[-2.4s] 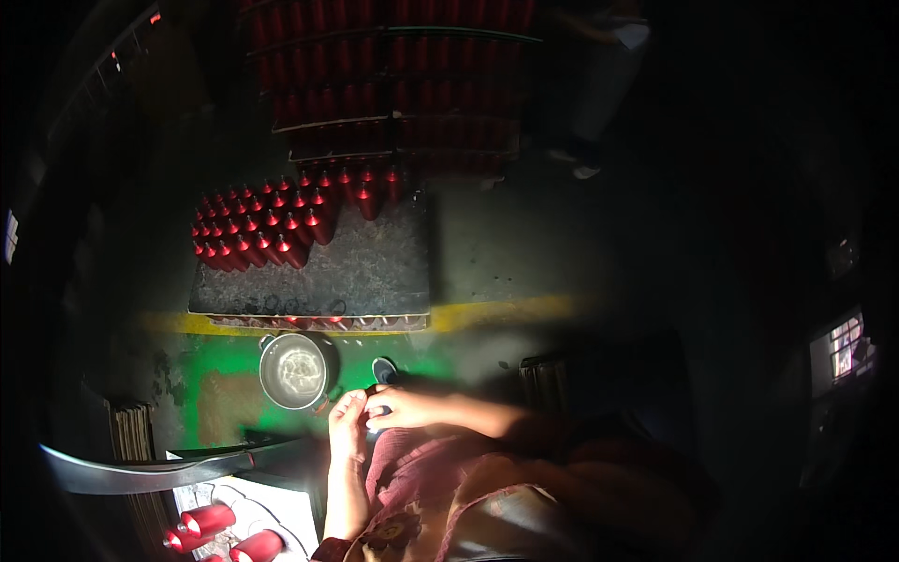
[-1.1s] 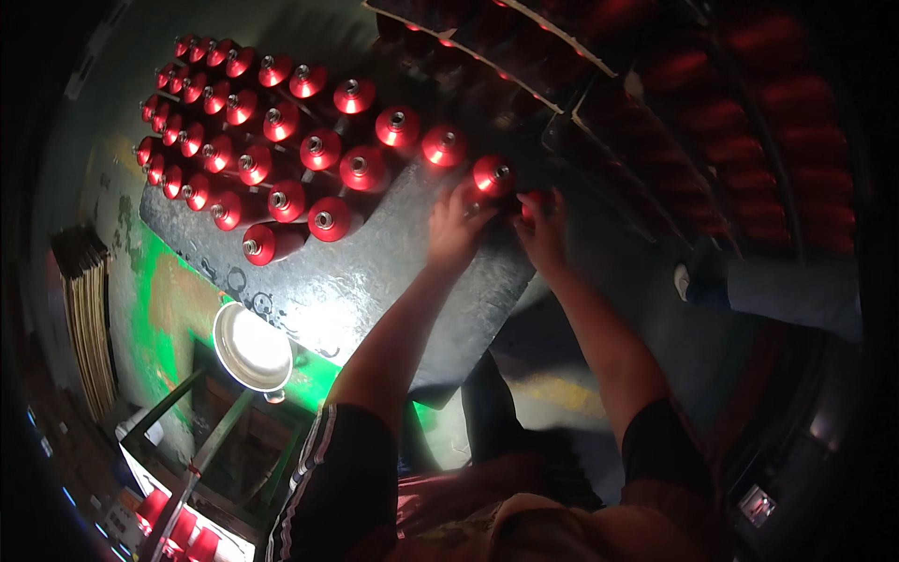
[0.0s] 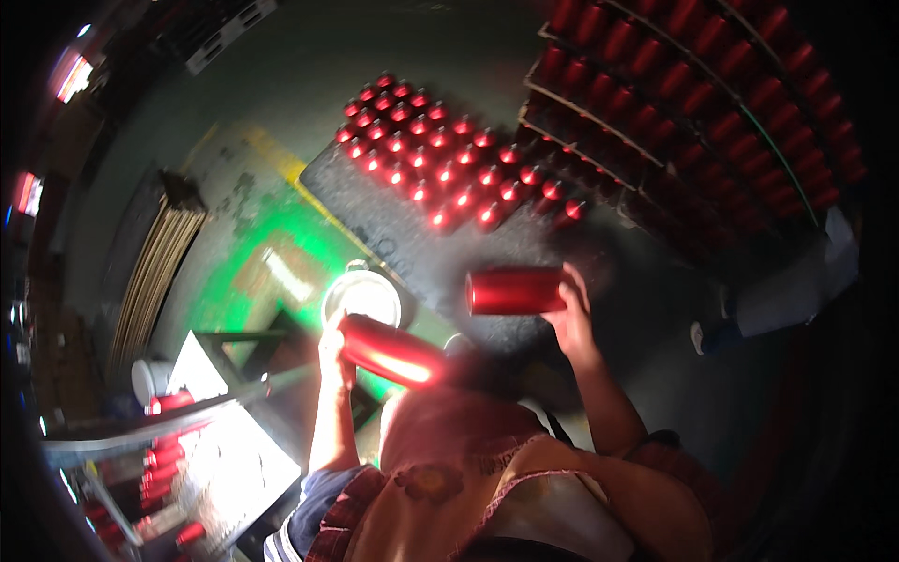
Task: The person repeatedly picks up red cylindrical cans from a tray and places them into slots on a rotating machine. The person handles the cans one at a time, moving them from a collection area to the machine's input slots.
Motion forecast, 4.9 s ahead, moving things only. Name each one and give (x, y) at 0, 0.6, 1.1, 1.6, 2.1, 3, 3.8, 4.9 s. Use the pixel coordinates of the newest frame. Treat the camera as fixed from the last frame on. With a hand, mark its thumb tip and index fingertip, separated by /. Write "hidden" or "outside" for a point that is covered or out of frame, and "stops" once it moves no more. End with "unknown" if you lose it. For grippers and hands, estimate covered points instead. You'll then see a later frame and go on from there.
red metal bottle: (391, 351) (248, 302) (224, 285) (238, 347) (260, 495) (151, 462) stops
red metal bottle: (517, 291) (300, 242) (276, 238) (290, 289) (336, 417) (162, 496) (115, 466) (139, 407)
left hand: (339, 333)/(343, 307) (257, 294)/(283, 277) (246, 276)/(268, 265) (253, 332)/(272, 322) (232, 464)/(238, 453) (151, 440)/(143, 431) (113, 452)/(114, 428) (145, 418)/(143, 398)
right hand: (564, 286)/(561, 266) (330, 234)/(293, 251) (304, 236)/(271, 249) (347, 296)/(319, 292) (375, 410)/(352, 403) (158, 463)/(156, 444) (125, 470)/(103, 416) (151, 411)/(133, 386)

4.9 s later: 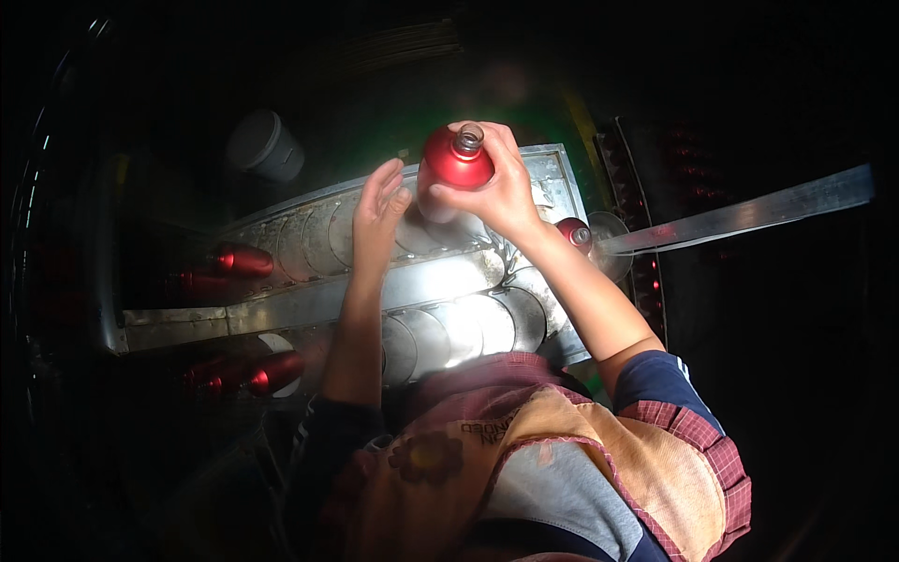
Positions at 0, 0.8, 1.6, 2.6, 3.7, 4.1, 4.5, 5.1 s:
red metal bottle: (455, 169) (345, 210) (345, 210) hidden hidden hidden hidden hidden
red metal bottle: hidden hidden hidden (759, 282) (759, 282) (758, 280) (757, 310) (744, 301)
red metal bottle: hidden hidden hidden (782, 322) (782, 322) (783, 322) (774, 342) (797, 287)
left hand: (394, 191)/(391, 165) (286, 349)/(278, 340) (242, 212)/(241, 209) (727, 268)/(726, 269) (757, 302)/(766, 281) (756, 292)/(765, 283) (753, 313)/(755, 301) (737, 274)/(734, 263)
right hand: (437, 191)/(453, 136) (425, 221)/(421, 189) (591, 415)/(607, 400) (725, 433)/(730, 424) (770, 333)/(780, 318) (774, 323)/(781, 314) (773, 344)/(778, 335) (804, 289)/(793, 279)

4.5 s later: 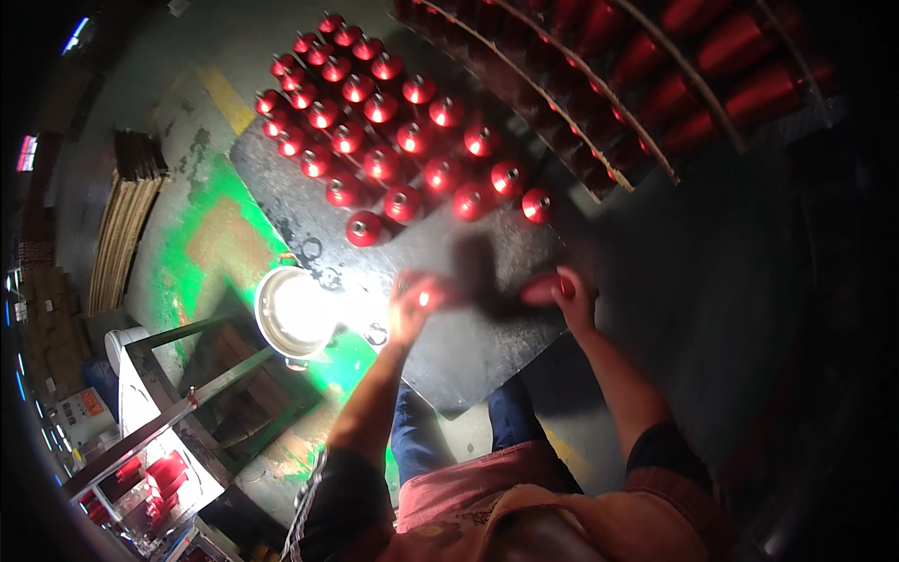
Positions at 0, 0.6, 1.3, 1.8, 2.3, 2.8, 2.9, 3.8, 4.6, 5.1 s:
red metal bottle: (435, 295) (217, 439) (125, 390) (156, 493) outside outside outside (146, 553) hidden hidden
red metal bottle: (548, 291) (284, 371) (148, 328) (186, 341) (210, 460) (213, 544) (213, 539) (153, 526) (114, 485) (121, 504)
red metal bottle: hidden hidden hidden hidden hidden hidden hidden (151, 522) (161, 522) (163, 536)
left hand: (435, 299)/(428, 279) (196, 413)/(205, 388) (151, 362)/(154, 353) (157, 430)/(166, 412) (215, 540)/(210, 528) outside outside (165, 515)/(157, 513) (162, 523)/(157, 519) (167, 535)/(161, 531)
right hand: (554, 290)/(560, 270) (318, 358)/(286, 350) (160, 326)/(144, 346) (182, 321)/(174, 344) (205, 459)/(209, 469) (198, 540)/(202, 548) (196, 535)/(202, 544) (142, 524)/(132, 513) (122, 495)/(113, 490) (151, 555)/(143, 551)

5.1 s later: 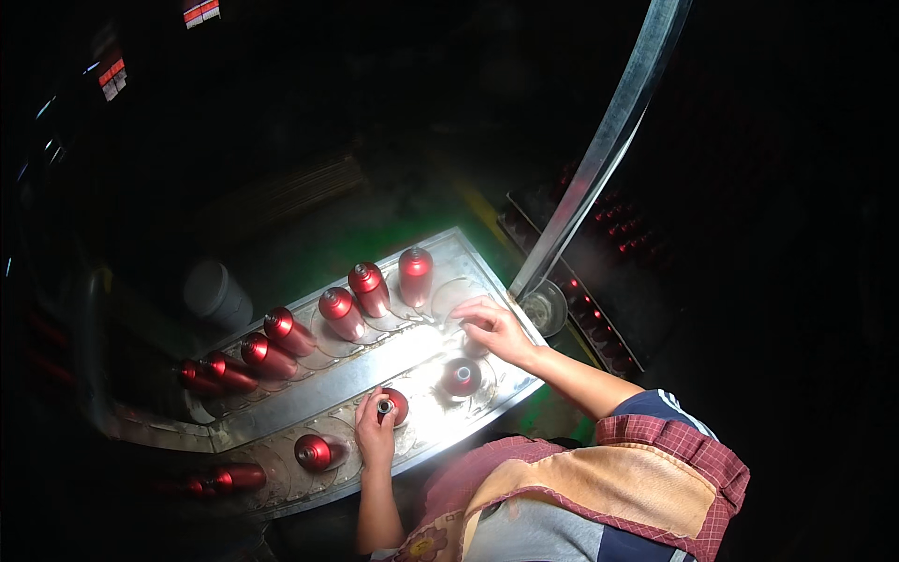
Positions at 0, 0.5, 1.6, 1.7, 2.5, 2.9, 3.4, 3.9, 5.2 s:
red metal bottle: hidden hidden (615, 262) (615, 262) (595, 255) (573, 296) (531, 309) (530, 309) (586, 269)
red metal bottle: hidden hidden (629, 254) (629, 254) (615, 263) (616, 282) (591, 281) (589, 287) (619, 287)
red metal bottle: hidden hidden (606, 246) (606, 246) (606, 246) (606, 246) hidden hidden (583, 237)
red metal bottle: hidden hidden (649, 255) (649, 255) (649, 255) (649, 255) hidden hidden (615, 256)
left hand: (394, 412)/(386, 400) (441, 411)/(441, 402) (588, 272)/(588, 263) (588, 270)/(589, 260) (593, 272)/(596, 267) (553, 284)/(548, 298) (516, 310)/(529, 310) (519, 312)/(532, 311) (576, 258)/(581, 248)
right hand: (464, 334)/(451, 320) (605, 392)/(599, 373) (640, 303)/(639, 293) (635, 298)/(633, 286) (604, 287)/(603, 276) (605, 297)/(596, 301) (569, 296)/(564, 299) (567, 296)/(560, 300) (604, 279)/(603, 268)

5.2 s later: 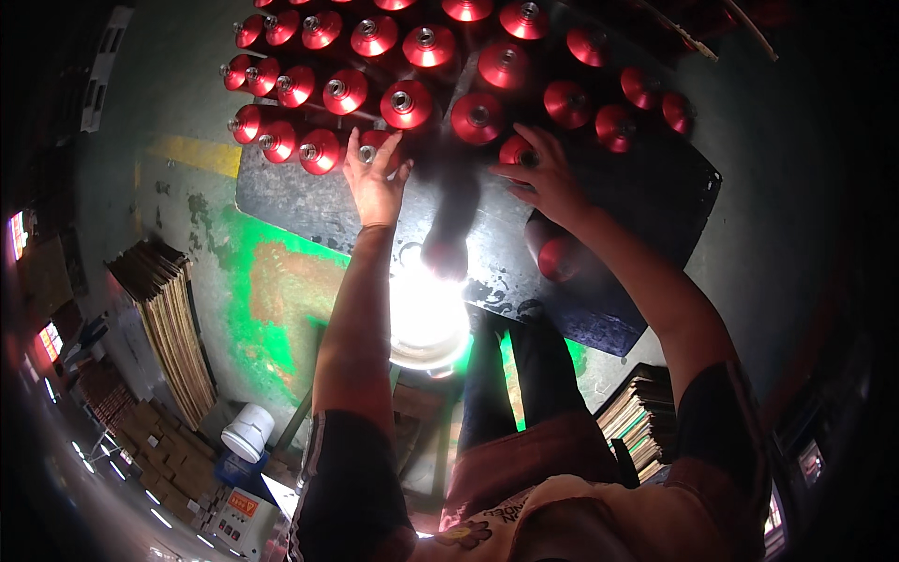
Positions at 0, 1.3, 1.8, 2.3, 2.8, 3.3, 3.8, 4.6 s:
red metal bottle: (374, 152) (366, 440) (378, 410) (364, 262) (375, 267) stops
red metal bottle: (518, 155) (422, 440) (442, 394) (505, 292) (507, 301) stops
red metal bottle: (478, 118) (478, 118) (478, 118) (478, 118) (478, 118) (448, 156) (361, 430) (361, 429)
red metal bottle: (566, 103) (566, 103) (566, 103) (566, 103) (609, 123) (634, 176) (477, 433) (454, 435)
left hand: (408, 167)/(401, 135) (364, 404)/(375, 400) (350, 387)/(370, 372) (392, 255)/(376, 241) (456, 175)/(463, 143) (436, 176)/(428, 142) (347, 388)/(370, 382) (353, 398)/(363, 385)
right hand: (515, 191)/(498, 168) (406, 398)/(392, 404) (457, 354)/(448, 345) (497, 308)/(488, 301) (593, 148)/(595, 116) (645, 188)/(658, 159) (474, 384)/(452, 378) (451, 392)/(438, 387)

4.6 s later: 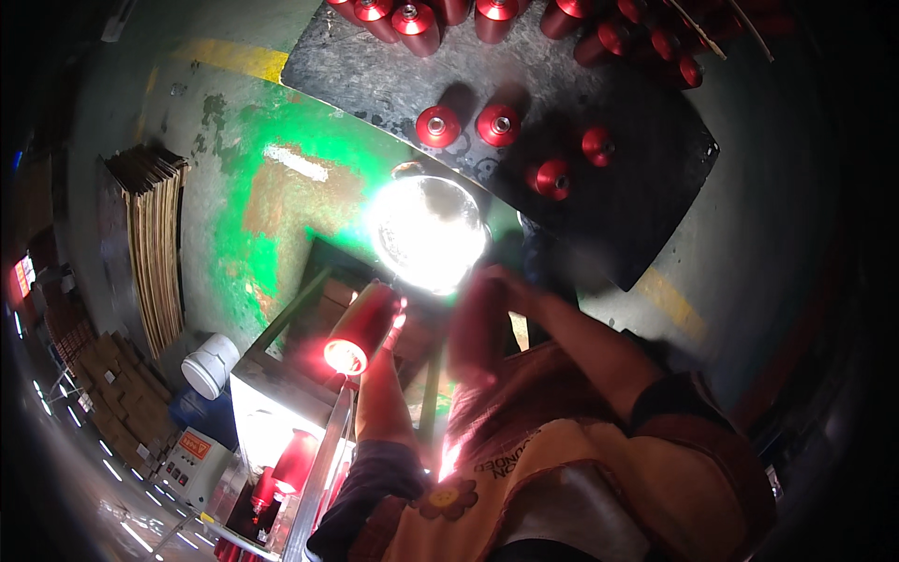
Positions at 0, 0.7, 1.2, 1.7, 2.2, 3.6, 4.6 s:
red metal bottle: (497, 125) (497, 125) (497, 125) (492, 138) (486, 296) (359, 552) (315, 514)
red metal bottle: (552, 178) (552, 178) (552, 178) (550, 183) (617, 302) (365, 561) (323, 517)
red metal bottle: (361, 329) (492, 172) (485, 211) (476, 265) (462, 335) (381, 556) (335, 516)
red metal bottle: (478, 327) (610, 193) (617, 198) (562, 228) (610, 320) (387, 542) (346, 504)
left hand: (358, 292)/(373, 277) (517, 188)/(515, 172) (522, 148)/(505, 128) (501, 151)/(493, 136) (474, 306)/(477, 288) (364, 544)/(357, 542) (318, 504)/(311, 501)
right hand: (482, 274)/(464, 275) (621, 202)/(622, 189) (619, 178)/(621, 169) (533, 205)/(534, 179) (599, 302)/(603, 284) (380, 541)/(373, 536) (327, 498)/(319, 497)

